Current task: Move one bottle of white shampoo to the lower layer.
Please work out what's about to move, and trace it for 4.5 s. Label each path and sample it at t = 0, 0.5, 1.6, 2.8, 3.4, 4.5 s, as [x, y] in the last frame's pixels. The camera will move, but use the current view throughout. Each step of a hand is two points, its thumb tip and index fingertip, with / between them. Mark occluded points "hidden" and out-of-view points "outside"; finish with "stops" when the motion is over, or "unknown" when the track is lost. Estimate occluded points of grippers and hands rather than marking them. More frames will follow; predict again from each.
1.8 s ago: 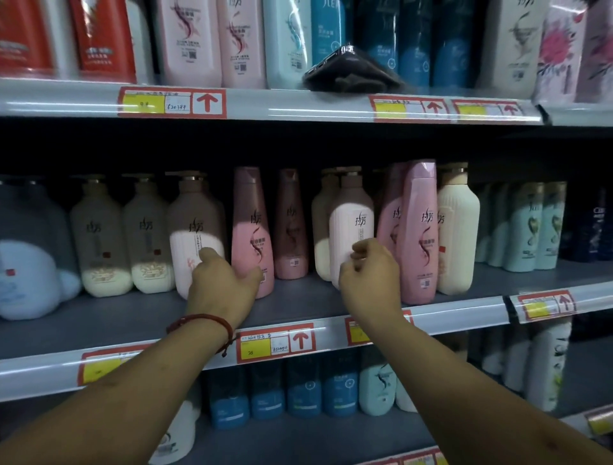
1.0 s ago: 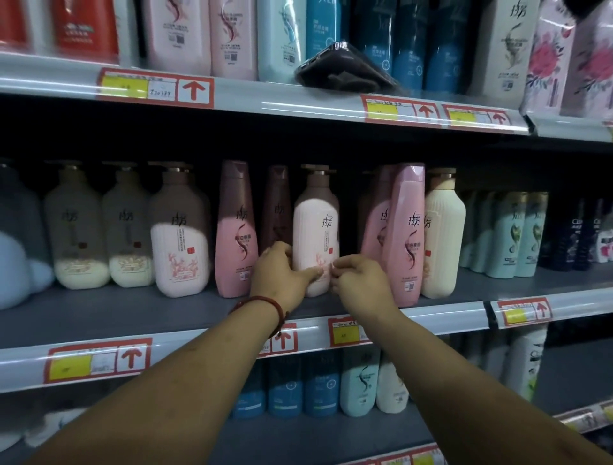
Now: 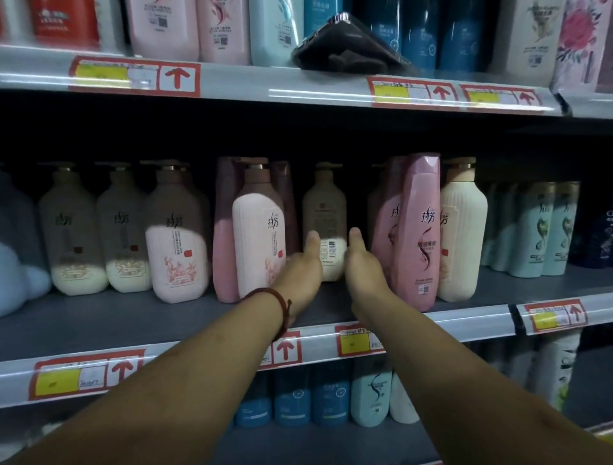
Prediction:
cream white pump bottle: [325, 222] [327, 219] outside [43, 238] [62, 237] [77, 236]
left hand: [320, 225]/[325, 253] [327, 234]/[328, 246] [64, 315]/[82, 275] [45, 290]/[23, 278] [43, 284]/[32, 288] [15, 292]/[21, 304]
right hand: [351, 231]/[327, 249] [326, 247]/[336, 244] [71, 289]/[87, 256] [50, 292]/[84, 258] [51, 302]/[83, 263] [57, 297]/[86, 271]

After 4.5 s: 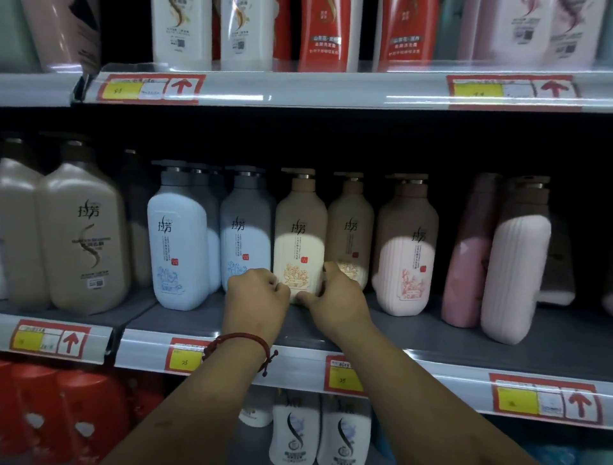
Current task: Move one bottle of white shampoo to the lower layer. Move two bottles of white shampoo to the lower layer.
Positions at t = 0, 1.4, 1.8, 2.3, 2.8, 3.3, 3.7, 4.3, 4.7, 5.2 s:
tall pink shampoo bottle: outside outside outside outside [572, 250] [580, 258] stops
left hand: [276, 283]/[277, 294] outside/[605, 302] outside outside outside/[568, 289] outside outside outside outside outside
right hand: [300, 292]/[316, 271] outside outside outside outside outside outside outside outside outside

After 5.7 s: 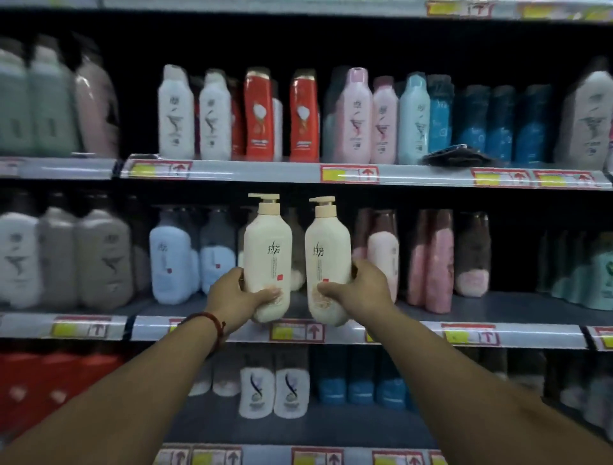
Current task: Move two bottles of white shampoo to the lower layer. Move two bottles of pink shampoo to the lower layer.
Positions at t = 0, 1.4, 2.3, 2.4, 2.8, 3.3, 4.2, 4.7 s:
cream white pump bottle: [328, 262] [283, 255] [284, 254] [284, 254] [284, 254] [284, 253] [288, 248] [288, 248]
cream white pump bottle: [267, 259] [247, 258] stops
left hand: [279, 292]/[263, 279] [251, 296]/[243, 277] [253, 296]/[241, 278] [253, 298]/[238, 278] [251, 302]/[236, 284] [252, 300]/[237, 284] [256, 281]/[242, 273] [340, 289]/[327, 277]
right hand: [318, 287]/[337, 270] [278, 277]/[300, 259] [281, 285]/[301, 264] [282, 286]/[301, 266] [285, 287]/[299, 271] [289, 285]/[300, 270] [306, 288]/[314, 271] [383, 280]/[397, 273]

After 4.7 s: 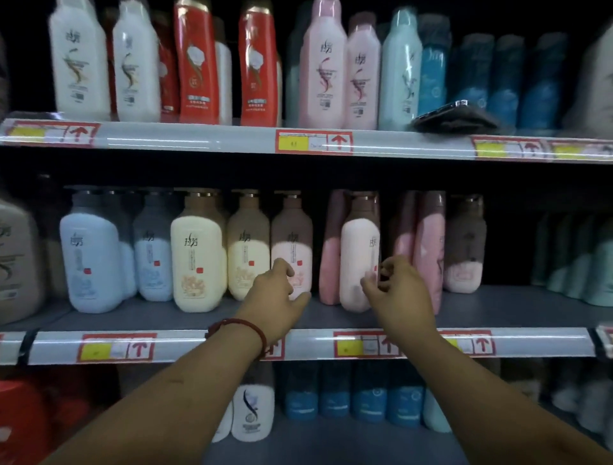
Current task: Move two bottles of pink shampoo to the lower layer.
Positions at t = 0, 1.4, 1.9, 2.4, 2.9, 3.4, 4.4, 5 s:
pale pink pump bottle: [360, 254] [361, 251] [356, 253] [338, 246] [335, 244] stops
tall pink shampoo bottle: [331, 249] [267, 251] [263, 251] [266, 251] [267, 250] [267, 252] [276, 251] [278, 250]
left hand: [308, 290]/[294, 275] [277, 296]/[257, 278] [270, 291]/[252, 281] [267, 288]/[254, 282] [268, 288]/[255, 281] [259, 291]/[252, 287] [282, 297]/[272, 280] [286, 295]/[271, 282]
right hand: [363, 278]/[380, 270] [338, 285]/[377, 274] [356, 301]/[373, 281] [339, 287]/[360, 263] [329, 286]/[353, 269] [330, 286]/[352, 272] [339, 289]/[348, 275] [360, 279]/[361, 272]

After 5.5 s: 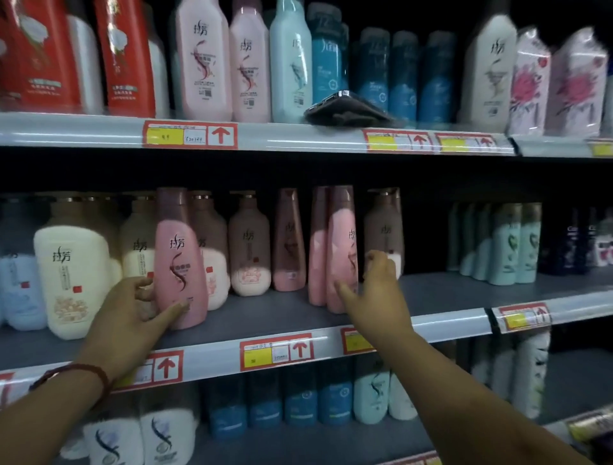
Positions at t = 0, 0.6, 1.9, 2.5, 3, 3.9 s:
tall pink shampoo bottle: [342, 249] [343, 242] [356, 243] [350, 241] stops
tall pink shampoo bottle: [179, 258] [216, 260] [295, 250] stops
pale pink pump bottle: [384, 235] [384, 235] [384, 235] [384, 235] [384, 237] [362, 250]
left hand: [190, 305]/[161, 284] [225, 306]/[209, 296] [305, 289]/[287, 281] [312, 290]/[286, 280] [318, 300]/[292, 284] [308, 292]/[290, 274]
right hand: [338, 281]/[364, 254] [299, 266]/[362, 239] [338, 280]/[359, 264] [353, 288]/[356, 280] [373, 262]/[398, 250] [352, 290]/[363, 271]

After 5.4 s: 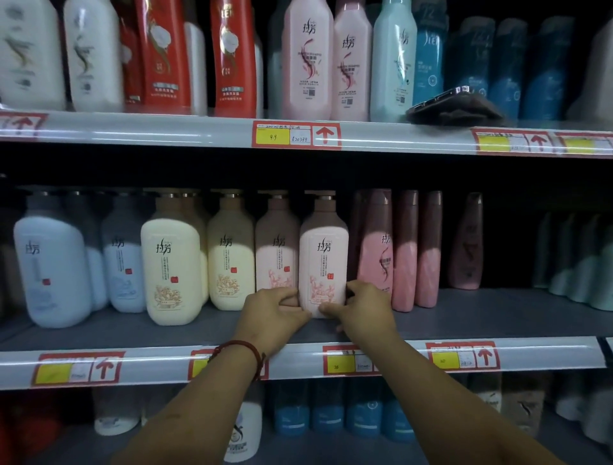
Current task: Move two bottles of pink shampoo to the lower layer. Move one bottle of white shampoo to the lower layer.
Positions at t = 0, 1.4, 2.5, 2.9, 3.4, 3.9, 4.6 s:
tall pink shampoo bottle: [430, 249] [430, 249] [430, 249] [435, 249] [490, 250] [523, 252] [545, 252]
tall pink shampoo bottle: [405, 251] [405, 251] [405, 251] [413, 250] [465, 251] [494, 251] [511, 241]
tall pink shampoo bottle: [376, 249] [376, 249] [379, 251] [387, 250] [437, 249] [468, 249] [478, 240]
left hand: [309, 313]/[313, 296] [288, 299]/[269, 281] [386, 291]/[367, 284] [396, 292]/[375, 280] [448, 292]/[422, 278] [473, 296]/[449, 282] [416, 285]/[402, 276]
right hand: [321, 306]/[336, 296] [323, 293]/[340, 294] [420, 280]/[442, 258] [422, 278]/[435, 266] [476, 281]/[487, 266] [510, 286]/[526, 267] [458, 277]/[455, 262]

